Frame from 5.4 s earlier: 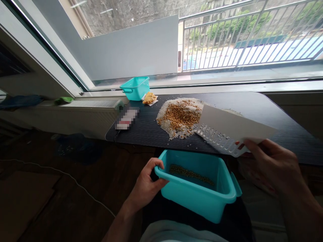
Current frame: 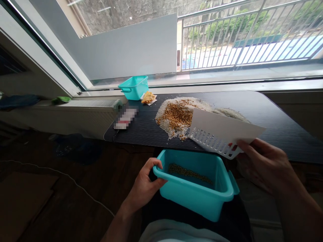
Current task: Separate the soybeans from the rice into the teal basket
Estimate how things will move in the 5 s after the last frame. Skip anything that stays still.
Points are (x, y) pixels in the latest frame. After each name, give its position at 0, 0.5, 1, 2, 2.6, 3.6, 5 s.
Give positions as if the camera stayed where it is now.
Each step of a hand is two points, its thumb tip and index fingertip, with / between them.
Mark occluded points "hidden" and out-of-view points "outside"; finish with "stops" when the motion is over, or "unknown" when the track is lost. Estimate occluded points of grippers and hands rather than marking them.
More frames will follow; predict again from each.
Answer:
white slotted plastic scraper: hidden (236, 133) (220, 126) (212, 131) (213, 128) (210, 133) hidden

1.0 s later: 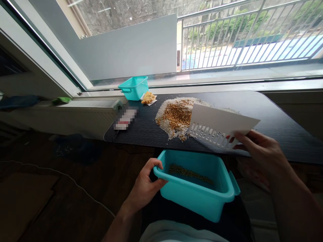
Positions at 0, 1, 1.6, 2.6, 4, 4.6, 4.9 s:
white slotted plastic scraper: (221, 126) (213, 131) (213, 127) (210, 132) hidden (225, 125) (216, 128)
right hand: (227, 131)/(231, 134) (225, 133)/(221, 134) (224, 131)/(220, 134) (224, 135)/(218, 136) unknown

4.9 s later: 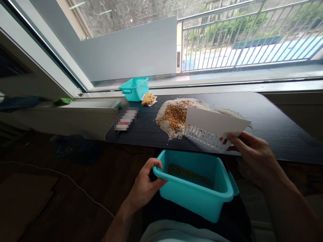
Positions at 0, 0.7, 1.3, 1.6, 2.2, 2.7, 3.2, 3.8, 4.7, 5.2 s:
white slotted plastic scraper: (215, 128) (212, 130) (210, 129) (206, 131) (203, 134) (195, 132) (194, 134) (201, 132) (216, 119) (216, 122)
right hand: (223, 132)/(220, 133) (221, 133)/(218, 134) (220, 132)/(215, 134) (219, 134)/(213, 134) (219, 138)/(210, 139) (208, 134)/(201, 135) (207, 136)/(201, 137) (208, 136)/(206, 137) (219, 121)/(220, 125) (222, 126)/(222, 130)

